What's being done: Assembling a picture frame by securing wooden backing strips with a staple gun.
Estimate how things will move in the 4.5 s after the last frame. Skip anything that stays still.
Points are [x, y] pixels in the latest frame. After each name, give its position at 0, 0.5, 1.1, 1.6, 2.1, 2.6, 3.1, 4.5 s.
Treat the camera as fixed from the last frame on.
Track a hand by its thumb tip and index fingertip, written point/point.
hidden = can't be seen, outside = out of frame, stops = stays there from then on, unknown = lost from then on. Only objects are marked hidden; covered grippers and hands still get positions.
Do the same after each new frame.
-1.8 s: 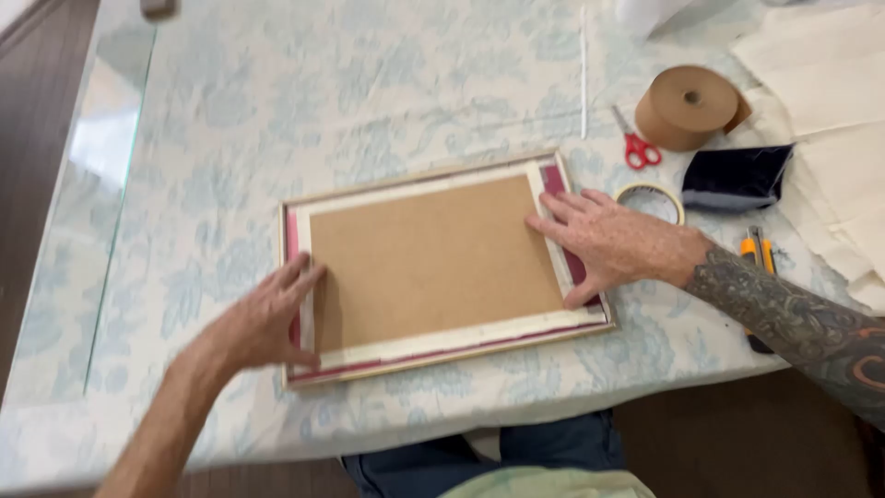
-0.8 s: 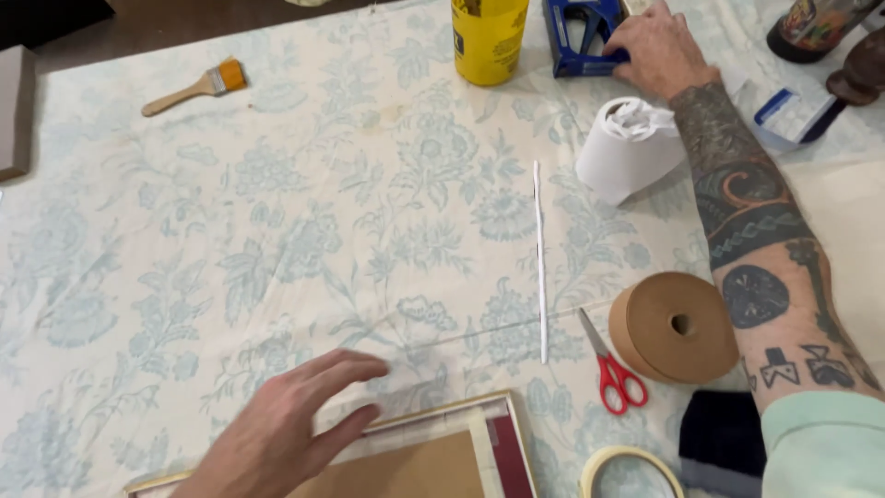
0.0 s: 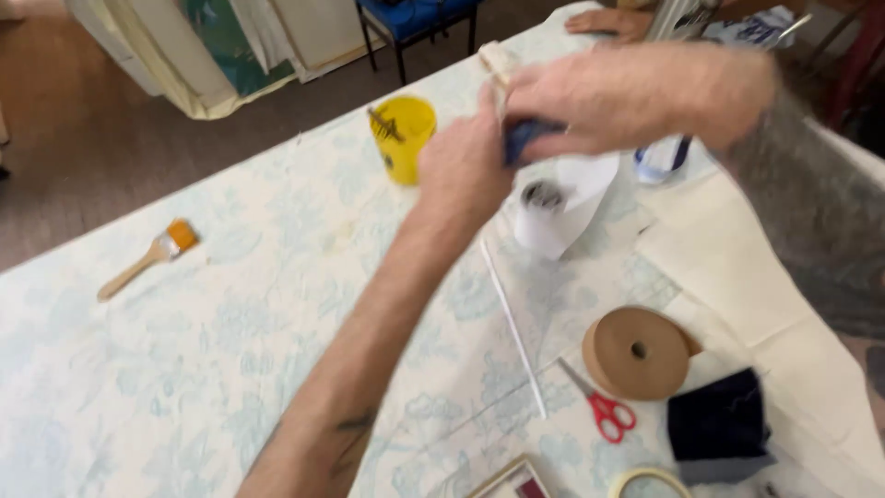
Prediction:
blue and black staple gun: [528, 138] [338, 319] outside outside hidden outside outside outside
wooden strip with white padded side: [496, 69] [512, 93] outside outside outside outside outside outside
left hand: [505, 153]/[498, 104] [331, 302]/[327, 290] outside outside unknown
right hand: [522, 159]/[513, 137] [522, 120]/[547, 100] outside outside outside outside outside outside

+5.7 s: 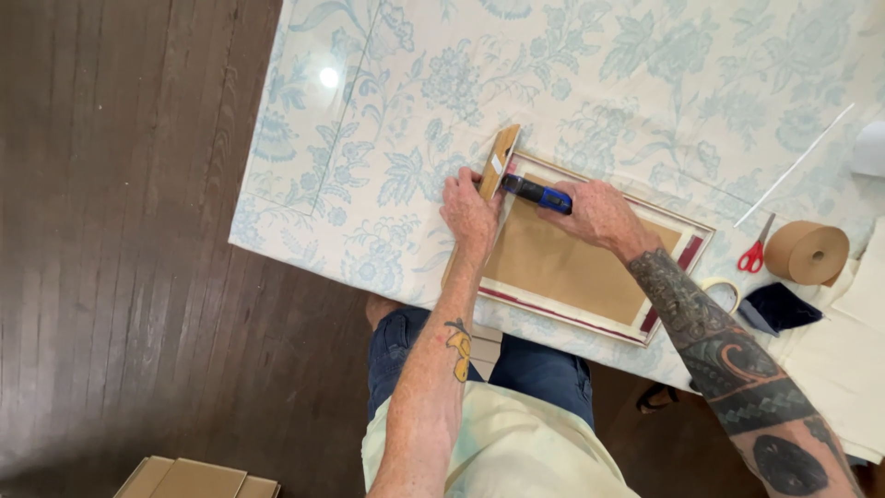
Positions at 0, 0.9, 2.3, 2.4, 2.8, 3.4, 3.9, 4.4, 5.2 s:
blue and black staple gun: [545, 198] [543, 200] [519, 274] [514, 277] [510, 279] [508, 279] [503, 280] [502, 278] [718, 143]
wooden strip with white padded side: [491, 177] [493, 176] [476, 194] [479, 198] [485, 198] [486, 198] [484, 198] [481, 196] [473, 199]
left hand: [500, 198]/[477, 183] [497, 196]/[479, 180] [470, 267]/[451, 227] [469, 273]/[449, 236] [472, 268]/[452, 242] [468, 269]/[451, 245] [466, 270]/[450, 247] [466, 268]/[451, 247] [477, 257]/[451, 252]
right hand: [538, 213]/[555, 206] [541, 214]/[564, 214] [524, 295]/[531, 279] [517, 297]/[523, 281] [511, 297]/[516, 280] [513, 296]/[517, 283] [508, 298]/[517, 286] [514, 299]/[524, 289] [704, 150]/[719, 155]

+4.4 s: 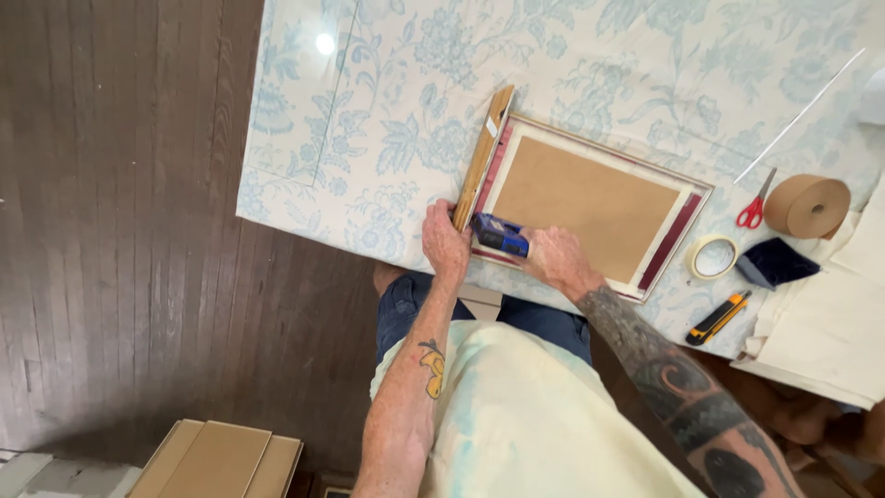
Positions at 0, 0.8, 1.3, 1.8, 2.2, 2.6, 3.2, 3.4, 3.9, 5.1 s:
blue and black staple gun: [505, 238] [724, 93] [727, 92] [741, 99] [741, 99] [741, 99] [741, 99] [741, 99] [719, 91] [535, 142]
wooden strip with white padded side: [483, 158] [480, 160] [482, 166] [431, 235] [510, 264] [463, 152] [642, 139] [661, 144] [450, 133] [458, 123]
picture frame with brown backing board: [585, 208] [585, 208] [585, 208] [585, 208] [593, 215] [551, 190] [541, 197] [560, 191] stops
left hand: [470, 230]/[454, 209] [480, 219]/[454, 214] [486, 223]/[456, 197] [477, 277]/[456, 268] [550, 295]/[535, 277] [505, 214]/[482, 199] [589, 188]/[602, 152] [593, 195]/[603, 147] [449, 182]/[434, 169] [465, 156]/[444, 129]
right hand: [516, 258]/[526, 249] [709, 101]/[725, 106] [710, 100]/[739, 82] [696, 132]/[698, 130] [656, 166]/[658, 163] [615, 226]/[615, 227] [501, 259]/[488, 265] [524, 256]/[516, 261] [717, 96]/[733, 75] [538, 159]/[532, 127]

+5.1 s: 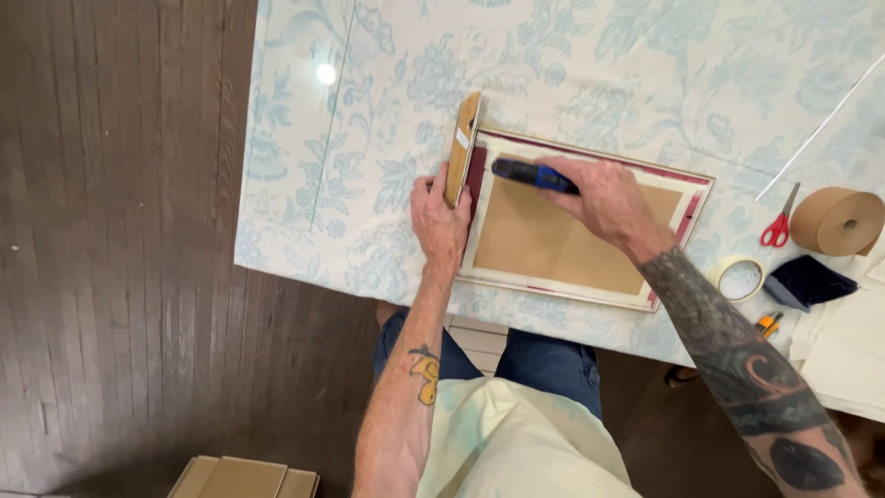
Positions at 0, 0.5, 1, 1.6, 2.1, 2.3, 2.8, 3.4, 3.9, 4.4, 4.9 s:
blue and black staple gun: [542, 176] [522, 171] [539, 177] [538, 178] [533, 184] [531, 183] [536, 186] [527, 183] [525, 181] stops
right hand: [547, 196]/[538, 163] [523, 190]/[512, 158] [522, 189]/[514, 157] [521, 184]/[508, 161] [518, 198]/[506, 165] [517, 197]/[505, 164] [521, 197]/[508, 162] [515, 198]/[505, 162] [515, 199]/[507, 165] [516, 199]/[531, 185] [516, 198]/[536, 187]

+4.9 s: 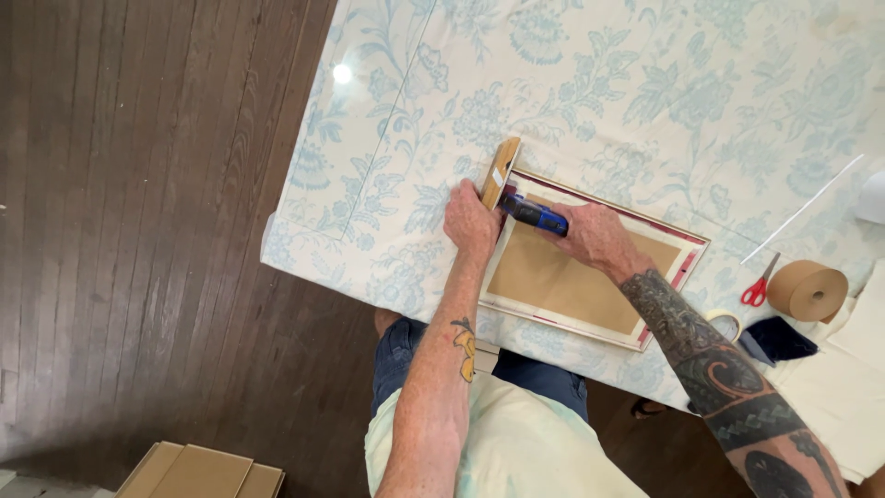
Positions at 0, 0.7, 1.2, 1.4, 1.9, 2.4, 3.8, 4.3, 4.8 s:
blue and black staple gun: [541, 217] [538, 219] [540, 213] [572, 232] [571, 297] [534, 307] [522, 300] [509, 300] [503, 304]
wooden strip with white padded side: [495, 184] [494, 186] [494, 183] [494, 179] [486, 183] [476, 213] [472, 210] [478, 217] [482, 221]
left hand: [498, 214]/[477, 198] [494, 214]/[478, 197] [497, 210]/[477, 196] [503, 204]/[475, 196] [500, 200]/[469, 196] [464, 279]/[452, 245] [463, 287]/[453, 251] stops
right hand: [538, 234]/[557, 226] [540, 234]/[558, 230] [542, 230]/[559, 227] [573, 252]/[587, 254] [576, 324]/[582, 311] [532, 326]/[530, 306] [509, 301]/[508, 297] [505, 316]/[508, 296] [509, 322]/[509, 297]

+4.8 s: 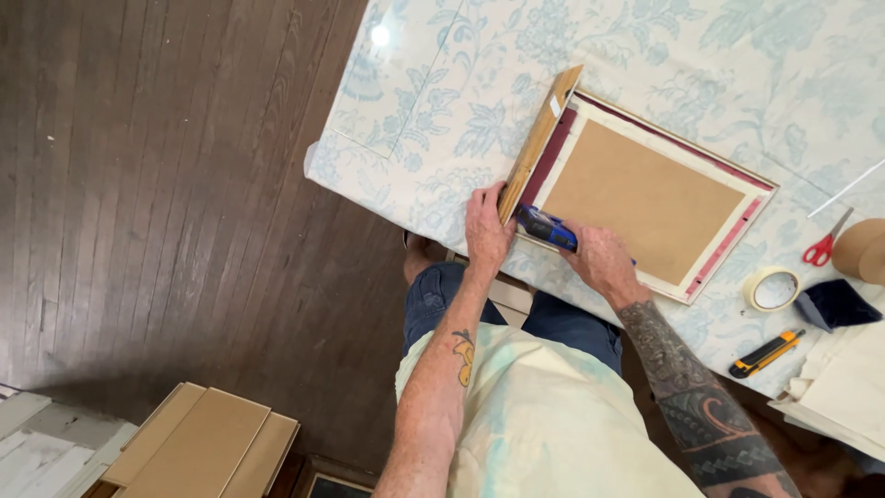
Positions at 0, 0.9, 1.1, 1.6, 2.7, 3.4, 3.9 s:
blue and black staple gun: [556, 232] [550, 226] [547, 228] [572, 220] [867, 126] outside outside
wooden strip with white padded side: [539, 145] [540, 138] [539, 142] [540, 131] [485, 151] [549, 234] [608, 70]
picture frame with brown backing board: [642, 196] [642, 196] [642, 196] [642, 196] [642, 196] [653, 199] [653, 166]
left hand: [514, 222]/[504, 180] [514, 218]/[503, 192] [513, 217]/[504, 193] [517, 212]/[505, 189] [502, 205]/[482, 200] [575, 263]/[563, 257] [622, 142]/[595, 139]
right hand: [560, 252]/[562, 227] [556, 246]/[567, 238] [556, 249]/[566, 238] [578, 245]/[585, 234] [843, 136]/[861, 134] [723, 152]/[728, 143] [708, 214]/[706, 210]

